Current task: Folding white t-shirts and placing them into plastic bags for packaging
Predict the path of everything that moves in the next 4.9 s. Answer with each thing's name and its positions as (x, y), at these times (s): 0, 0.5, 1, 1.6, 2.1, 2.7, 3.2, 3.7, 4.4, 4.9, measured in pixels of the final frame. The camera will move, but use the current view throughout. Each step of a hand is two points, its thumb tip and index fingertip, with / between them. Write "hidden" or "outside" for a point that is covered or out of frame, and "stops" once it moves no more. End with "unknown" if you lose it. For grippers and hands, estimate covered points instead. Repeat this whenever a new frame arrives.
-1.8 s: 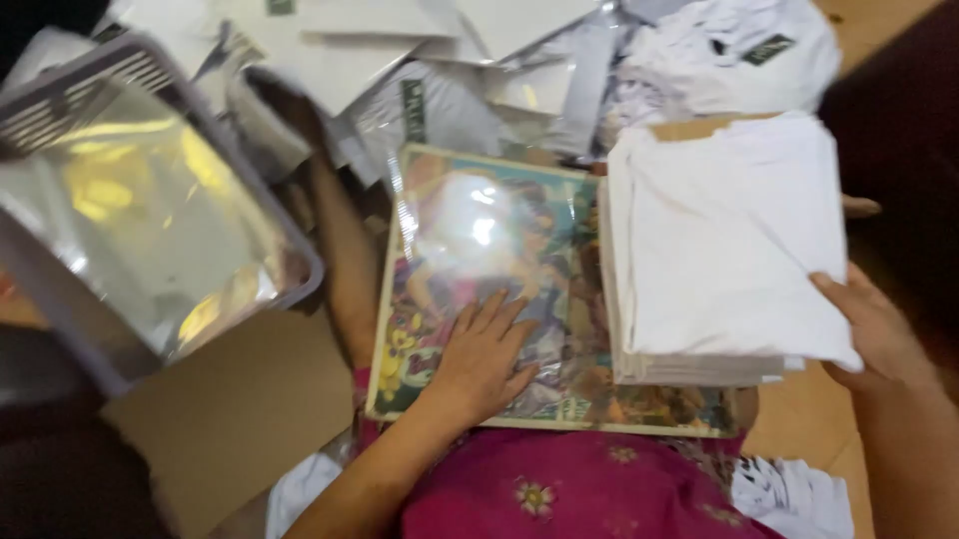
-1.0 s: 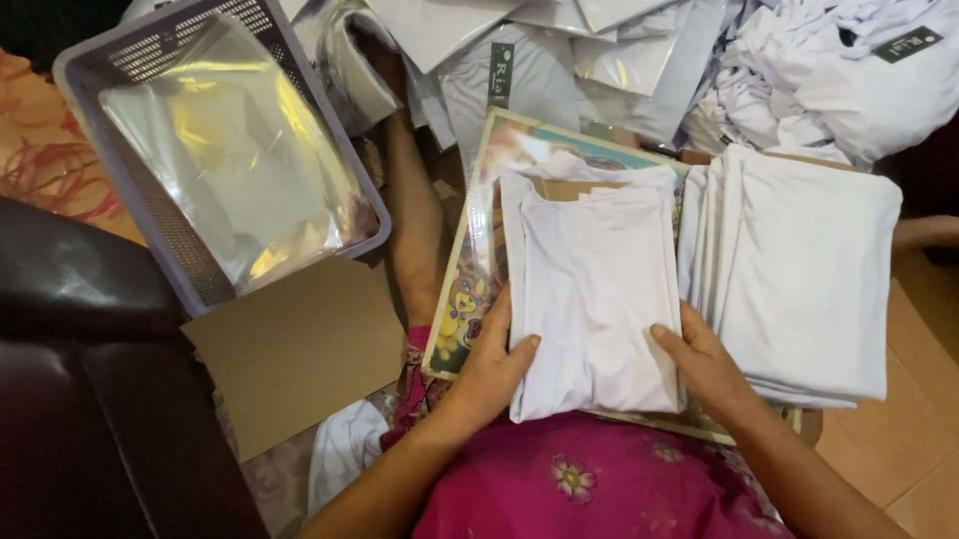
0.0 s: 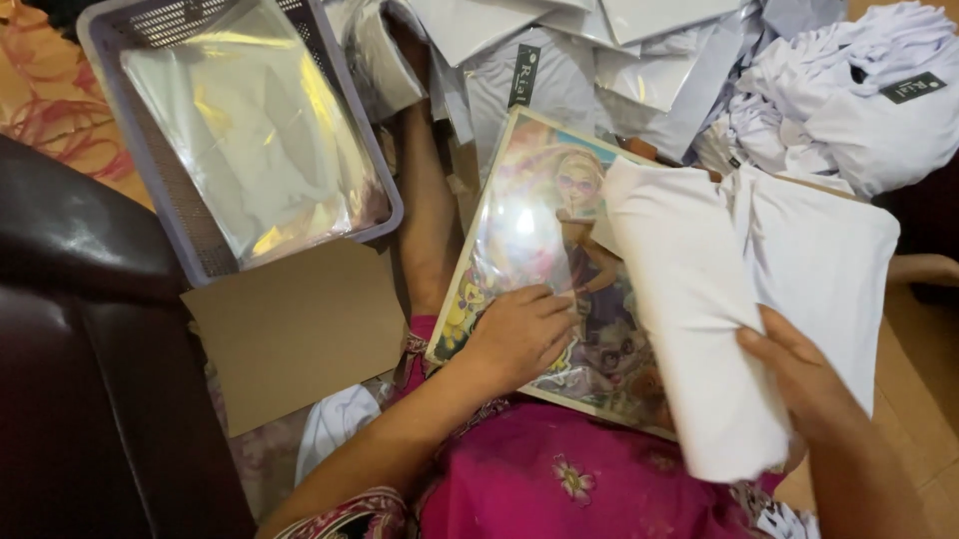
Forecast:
folded white t-shirt: (692, 317) (725, 382) (679, 386) (651, 337) (642, 315) (609, 286) (595, 283) (590, 305) (586, 342) (598, 333)
clear plastic bag: (536, 240) (551, 241) (564, 209) (591, 203) (598, 235) (592, 230) (600, 222) (605, 253) (609, 302) (630, 306)
left hand: (576, 329)/(577, 319) (572, 291)/(563, 284) (562, 220)/(554, 224) (599, 257)/(590, 252) (524, 291)/(523, 277) (529, 318)/(535, 324) (508, 310)/(517, 305) (508, 340)/(508, 303) (483, 355)/(490, 371) (516, 390)/(527, 382)
right hand: (741, 335)/(728, 313) (778, 389)/(756, 367) (719, 381)/(689, 367) (687, 347)/(676, 329) (683, 336)/(675, 325) (653, 304)/(642, 283) (668, 305)/(664, 285) (671, 330)/(681, 308) (679, 375)/(651, 373) (690, 391)/(669, 385)

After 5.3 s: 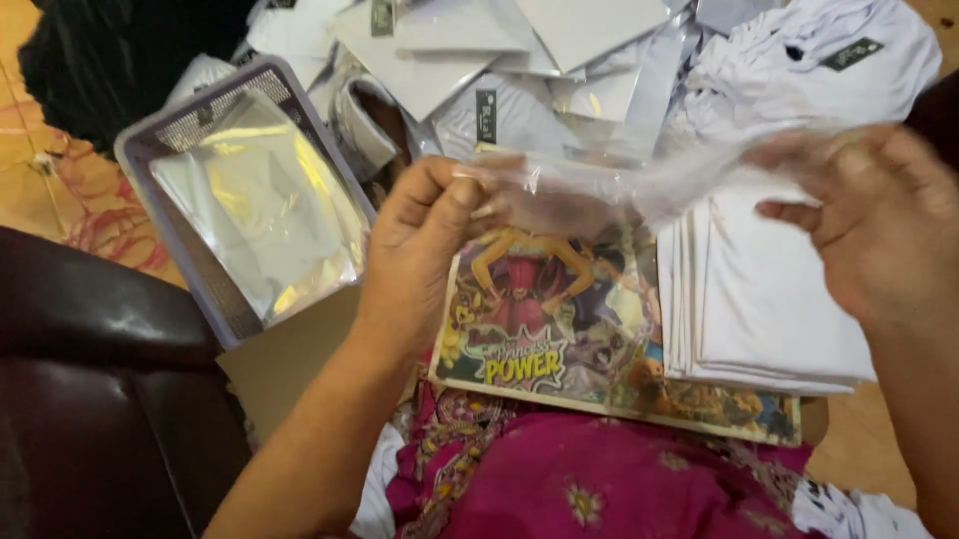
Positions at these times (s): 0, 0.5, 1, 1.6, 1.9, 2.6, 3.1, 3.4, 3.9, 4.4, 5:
folded white t-shirt: (629, 187) (559, 206) (559, 211) (567, 208) (567, 205) (555, 246) (543, 257) (546, 265) (544, 279) (543, 281) (614, 282)
clear plastic bag: (629, 183) (570, 223) (564, 225) (573, 224) (573, 219) (554, 254) (543, 266) (546, 265) (544, 279) (543, 281) (614, 282)
left hand: (471, 182)/(481, 195) (521, 346)/(529, 349) (509, 352)/(545, 326) (528, 332)/(551, 316) (528, 331)/(549, 314) (493, 398)/(502, 356) (475, 399)/(489, 382) (477, 379)/(495, 373) (486, 356)/(481, 336) (499, 396)/(483, 335) (501, 354)/(494, 339)
right hand: (840, 155)/(832, 169) (737, 241)/(727, 240) (626, 349)/(610, 342) (569, 372)/(577, 367) (560, 365)/(564, 352) outside (644, 406)/(616, 376) (645, 381)/(638, 370) (636, 357)/(632, 335) (636, 353)/(636, 351) (655, 372)/(627, 364)

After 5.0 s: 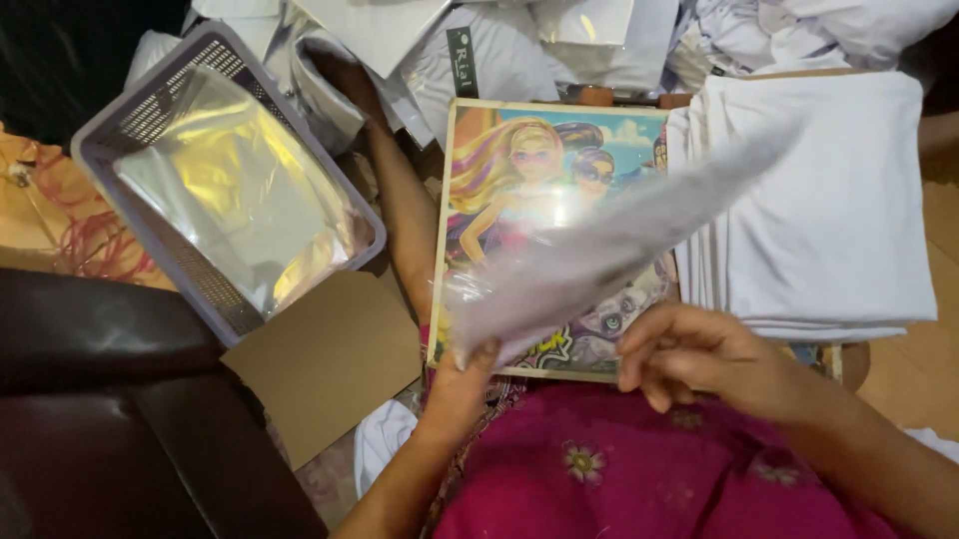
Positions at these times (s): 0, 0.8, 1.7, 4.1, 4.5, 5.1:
folded white t-shirt: (614, 247) (522, 144) (744, 77) hidden hidden hidden
clear plastic bag: (614, 247) (522, 144) (744, 77) hidden hidden hidden
folded white t-shirt: (821, 202) (821, 202) (821, 202) (821, 202) (829, 195) (831, 179)
clear plastic bag: (237, 192) (237, 192) (237, 192) (264, 198) (235, 201) (477, 212)
left hand: (493, 339)/(489, 318) (479, 166)/(464, 136) (199, 149)/(133, 23) (347, 256)/(315, 240) (306, 247)/(307, 245) (523, 247)/(531, 227)
right hand: (657, 359)/(624, 352) (670, 389)/(648, 385) (881, 193)/(903, 178) unknown

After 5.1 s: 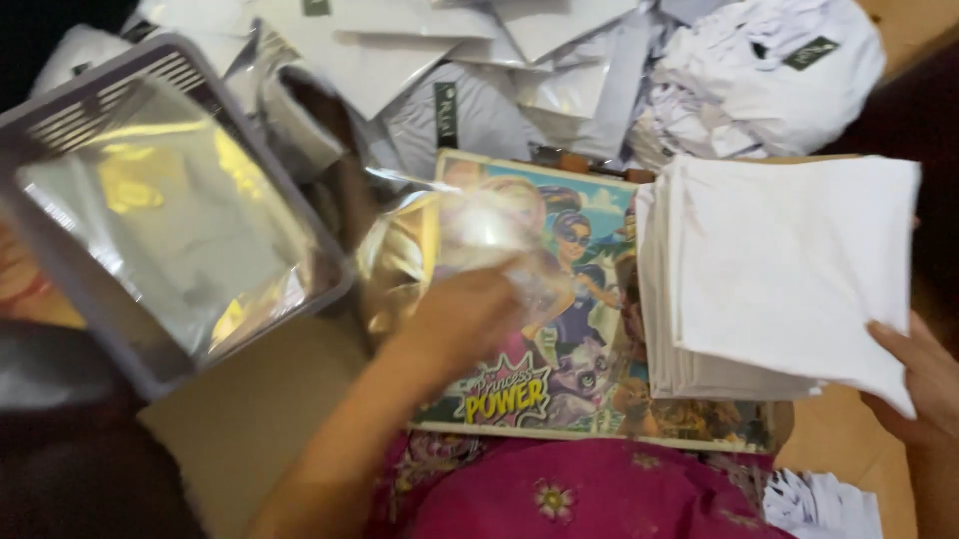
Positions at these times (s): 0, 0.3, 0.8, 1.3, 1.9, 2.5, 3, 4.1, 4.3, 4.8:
folded white t-shirt: (794, 273) (790, 271) (695, 292) (585, 302) (588, 332) (671, 334) (726, 405) (683, 406) (665, 375) (656, 338)
clear plastic bag: (465, 269) (494, 316) (463, 287) (424, 278) (424, 278) (505, 286) (517, 284) (534, 273) (552, 258) (582, 259)
left hand: (512, 309)/(517, 287) (563, 374)/(547, 348) (571, 344)/(578, 313) (453, 328)/(480, 307) (601, 393)/(573, 315) (539, 350)/(534, 303) (547, 346)/(538, 331) (579, 351)/(592, 324) (601, 337)/(600, 329) (514, 320)/(513, 323)
right hand: (866, 328)/(850, 292) (860, 339)/(853, 299) (786, 325)/(773, 267) (677, 332)/(678, 297) (618, 331)/(604, 304) (711, 336)/(696, 317) (759, 395)/(735, 378) (682, 372)/(655, 357) (679, 359)/(654, 342) (677, 336)/(665, 318)

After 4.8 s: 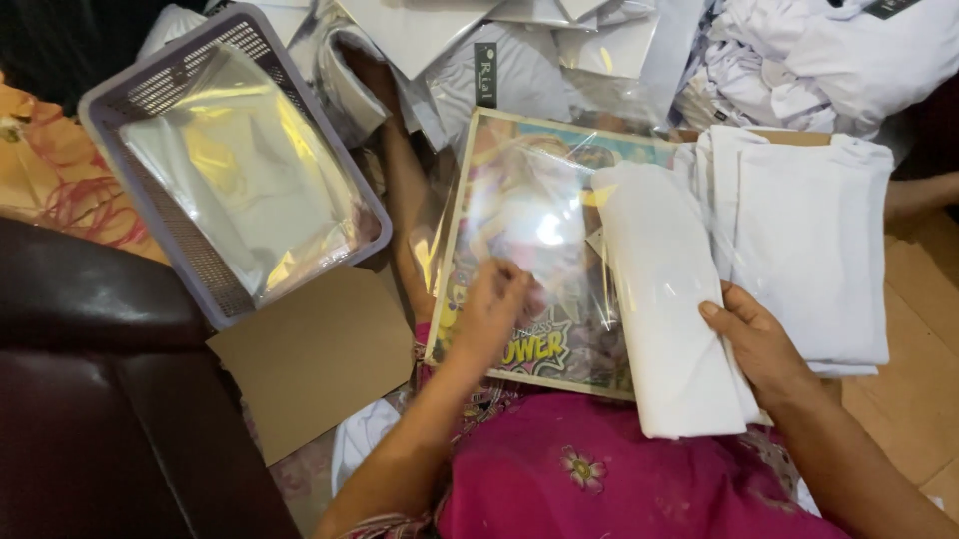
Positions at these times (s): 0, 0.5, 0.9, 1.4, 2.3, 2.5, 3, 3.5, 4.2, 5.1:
folded white t-shirt: (671, 299) (646, 270) (619, 291) (606, 303) (594, 322) (595, 323) (595, 192) (580, 222) (563, 183) (568, 196)
clear plastic bag: (599, 217) (598, 206) (583, 233) (602, 266) (591, 291) (594, 292) (602, 222) (581, 236) (567, 199) (570, 208)
left hand: (530, 276)/(531, 281) (545, 316)/(543, 328) (543, 325)/(553, 327) (542, 342)/(519, 288) (493, 350)/(513, 355) (510, 368)/(504, 381) (533, 309)/(537, 328) (496, 339)/(512, 319) (517, 314)/(542, 289) (510, 332)/(522, 305)
right hand: (703, 307)/(694, 290) (676, 286)/(666, 266) (668, 309)/(662, 273) (681, 327)/(675, 324) (694, 354)/(681, 351) (682, 369)/(672, 370) (705, 302)/(684, 314) (654, 344)/(635, 321) (566, 351)/(569, 344) (731, 446)/(718, 430)

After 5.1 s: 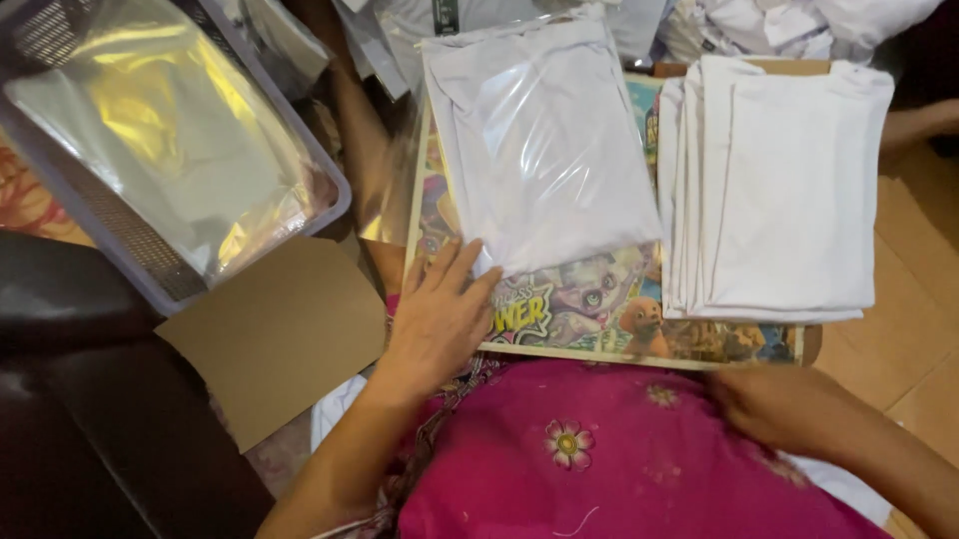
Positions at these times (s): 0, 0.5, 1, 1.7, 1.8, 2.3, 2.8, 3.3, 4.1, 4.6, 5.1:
folded white t-shirt: (542, 147) (557, 192) (559, 204) (557, 212) (553, 219) (552, 221) (538, 222) (567, 228) (441, 174) (245, 228) outside
clear plastic bag: (545, 162) (557, 203) (559, 210) (557, 212) (553, 219) (552, 221) (538, 222) (567, 228) (441, 174) (245, 228) outside
clear plastic bag: (412, 202) (412, 202) (412, 202) (412, 202) (412, 202) (412, 202) (412, 202) (412, 202) (610, 275) (521, 214) (508, 218)
left hand: (486, 303)/(497, 273) (466, 362)/(496, 329) (476, 333)/(485, 321) (480, 321)/(487, 319) (483, 321)/(490, 323) (481, 315)/(485, 314) (478, 314)/(481, 304) (490, 356)/(485, 299) (333, 353)/(313, 334) (190, 390)/(173, 357) (360, 41)/(370, 27)
right hand: (717, 402)/(703, 386) (672, 372)/(647, 344) (666, 327)/(656, 325) (662, 329)/(663, 328) (656, 327)/(659, 324) (658, 309)/(658, 321) (644, 314)/(656, 312) (659, 306)/(669, 320) (610, 319)/(588, 305) (560, 326)/(548, 273) (582, 330)/(579, 295)

